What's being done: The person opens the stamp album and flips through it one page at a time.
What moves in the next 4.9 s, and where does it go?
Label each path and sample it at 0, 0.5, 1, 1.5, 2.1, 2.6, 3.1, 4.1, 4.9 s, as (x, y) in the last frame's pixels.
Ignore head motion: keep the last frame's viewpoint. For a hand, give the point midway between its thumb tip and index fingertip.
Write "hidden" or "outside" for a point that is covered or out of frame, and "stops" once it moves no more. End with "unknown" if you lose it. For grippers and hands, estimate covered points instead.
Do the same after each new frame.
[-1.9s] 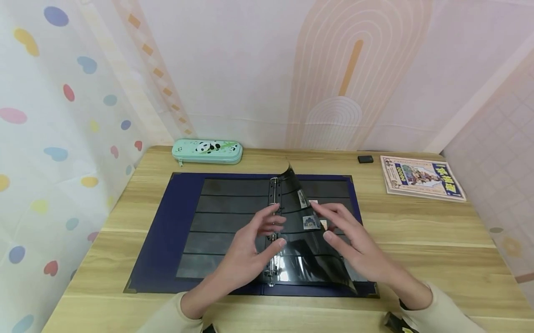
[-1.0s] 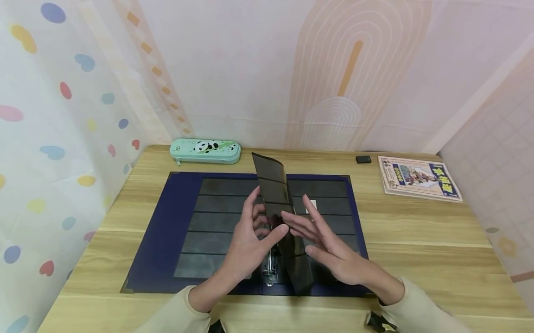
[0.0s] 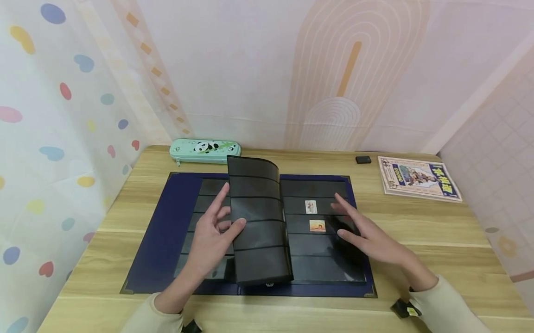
black stamp album page: (259, 220) (241, 218) (235, 217) (233, 218) (223, 219) (223, 225) (229, 229) stops
left hand: (225, 201) (207, 194) (201, 187) (192, 188) (179, 193) (178, 203) (185, 212) (209, 222) (210, 226)
right hand: (324, 210) (324, 234) (324, 236) unknown

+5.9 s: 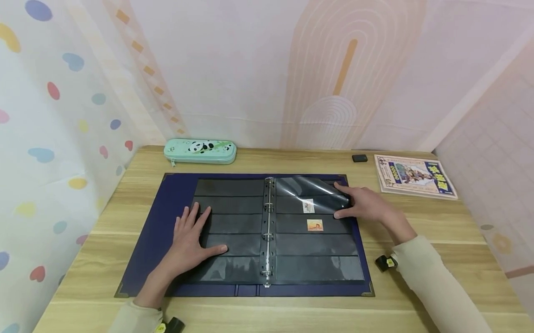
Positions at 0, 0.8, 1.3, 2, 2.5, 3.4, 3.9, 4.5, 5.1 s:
black stamp album page: (315, 230) (315, 231) (315, 230) (309, 229) (299, 232) (284, 229) (270, 227) (243, 221) (234, 219)
left hand: (208, 227) (206, 227) (205, 219) (234, 214) (259, 212) (257, 203) (232, 202) (203, 190) (195, 185)
right hand: (321, 198) (334, 212) (338, 218) (319, 214) (303, 221) (298, 221) (313, 212) (319, 222) (319, 235)

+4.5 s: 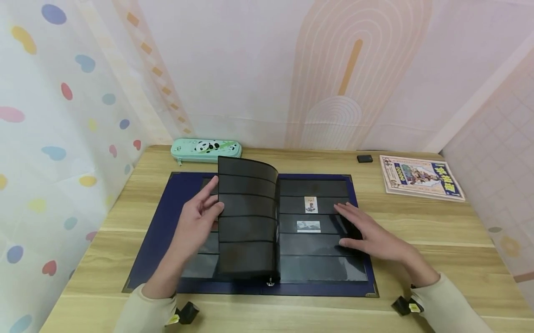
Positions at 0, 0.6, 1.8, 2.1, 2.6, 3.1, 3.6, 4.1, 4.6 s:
black stamp album page: (248, 219) (239, 217) (221, 223) (223, 225) (228, 226) stops
left hand: (208, 188) (201, 184) (177, 188) (178, 194) (183, 201) (187, 204) (194, 211) (199, 217) (199, 218)
right hand: (323, 222) (323, 235) unknown

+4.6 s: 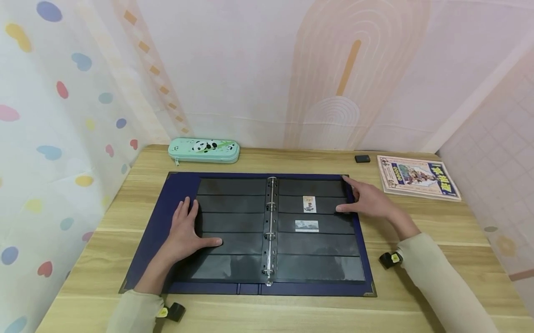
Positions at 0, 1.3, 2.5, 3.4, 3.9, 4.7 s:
black stamp album page: (317, 229) (317, 231) (311, 230) (288, 223) (282, 227) (248, 220)
right hand: (326, 192) (330, 207) (322, 223) (297, 227) (295, 232) (320, 224)

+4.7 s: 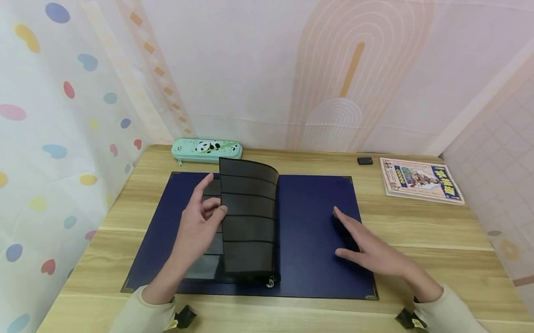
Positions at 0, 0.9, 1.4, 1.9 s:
black stamp album page: (249, 220) (233, 217) (222, 219) hidden
left hand: (208, 189) (190, 180) (176, 188) unknown

